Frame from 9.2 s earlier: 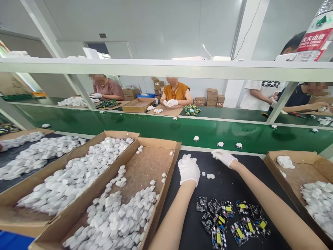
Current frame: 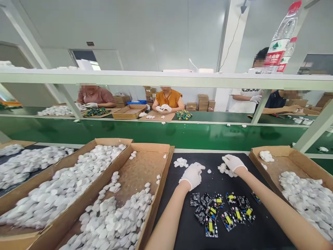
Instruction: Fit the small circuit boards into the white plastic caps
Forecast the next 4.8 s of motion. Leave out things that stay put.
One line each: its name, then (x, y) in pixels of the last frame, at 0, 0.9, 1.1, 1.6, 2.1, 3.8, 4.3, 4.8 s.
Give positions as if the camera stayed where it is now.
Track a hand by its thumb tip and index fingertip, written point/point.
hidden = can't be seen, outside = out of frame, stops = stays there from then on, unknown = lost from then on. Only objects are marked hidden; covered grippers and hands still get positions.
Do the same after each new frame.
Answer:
handful of white plastic caps: (226, 169) (226, 168) (227, 167) (230, 163) (230, 163) (230, 163) (230, 163) hidden
left hand: (198, 173)/(205, 169) (196, 170)/(199, 166) (197, 172)/(199, 167) (198, 172)/(199, 168) (197, 172)/(203, 167) (209, 162)/(208, 163) (217, 175)/(212, 168) (216, 170)/(213, 170)
right hand: (220, 160)/(222, 165) (212, 174)/(211, 176) (216, 173)/(215, 174) (230, 164)/(227, 159) unknown

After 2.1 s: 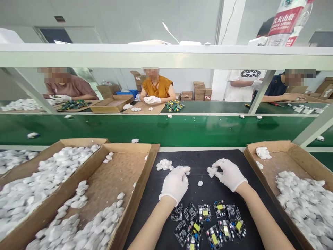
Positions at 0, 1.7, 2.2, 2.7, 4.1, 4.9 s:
left hand: (183, 176)/(190, 170) (194, 168)/(195, 166) (204, 183)/(199, 173) (202, 179)/(200, 176) (202, 178)/(199, 176) (201, 181)/(202, 179)

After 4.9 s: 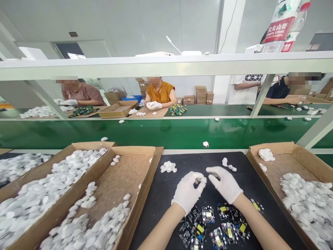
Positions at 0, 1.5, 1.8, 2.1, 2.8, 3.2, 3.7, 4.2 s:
small black circuit board with yellow transformer: (208, 215) (205, 198) (201, 188) (200, 183) (205, 182) (204, 184) (203, 187) (201, 191)
left hand: (203, 182)/(204, 180) (206, 205)/(208, 194) (202, 195)/(203, 183) (201, 185)/(202, 174) (206, 189)/(206, 173) (204, 188)/(207, 176) (205, 187)/(212, 184) (205, 188)/(207, 182)

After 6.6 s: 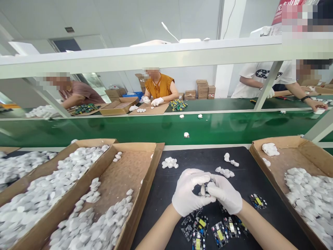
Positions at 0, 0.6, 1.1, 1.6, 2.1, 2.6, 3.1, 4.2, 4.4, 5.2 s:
white plastic cap: (210, 187) (207, 186) (208, 185) (205, 184) (206, 187) (205, 181) (206, 183) (205, 184) (209, 189) (208, 187)
left hand: (216, 199)/(209, 180) (210, 189)/(211, 174) (213, 192)/(210, 176) (215, 196)/(210, 177) (210, 189)/(211, 177) (209, 188)/(207, 172) (214, 195)/(210, 174) (215, 195)/(209, 174) (220, 203)/(214, 182) (217, 203)/(214, 179)
right hand: (206, 189)/(206, 194) (206, 181)/(205, 185) (208, 181)/(207, 188) (205, 183)/(204, 192) (207, 183)/(206, 191) (208, 180)/(204, 187) (203, 185)/(203, 188) (208, 179)/(210, 191) (207, 184)/(209, 194) (207, 189)/(207, 193)

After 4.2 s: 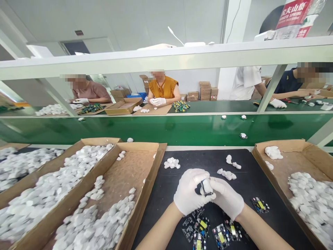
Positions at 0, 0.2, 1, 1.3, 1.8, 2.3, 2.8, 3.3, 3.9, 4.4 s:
small black circuit board with yellow transformer: (204, 189) (209, 195) (207, 192) (210, 191) (208, 193) (206, 187) (206, 188) (205, 187) (205, 188) (205, 182)
white plastic cap: (208, 185) (211, 191) (210, 189) (212, 188) (207, 190) (209, 185) (209, 187) (209, 184) (209, 186) (206, 179)
left hand: (217, 197)/(211, 176) (222, 205)/(216, 184) (219, 205)/(216, 181) (216, 200)/(218, 178) (214, 193)/(216, 177) (215, 201)/(209, 173) (215, 196)/(213, 178) (214, 190)/(214, 181) (216, 196)/(213, 175) (212, 190)/(208, 168)
right hand: (210, 180)/(212, 192) (209, 185)/(211, 195) (209, 190)/(210, 194) (208, 185)/(207, 189) (208, 187)/(208, 189) (211, 178)/(209, 182) (208, 182)/(211, 187) (204, 186)/(204, 185) (210, 180)/(211, 190) (210, 181)/(206, 182)

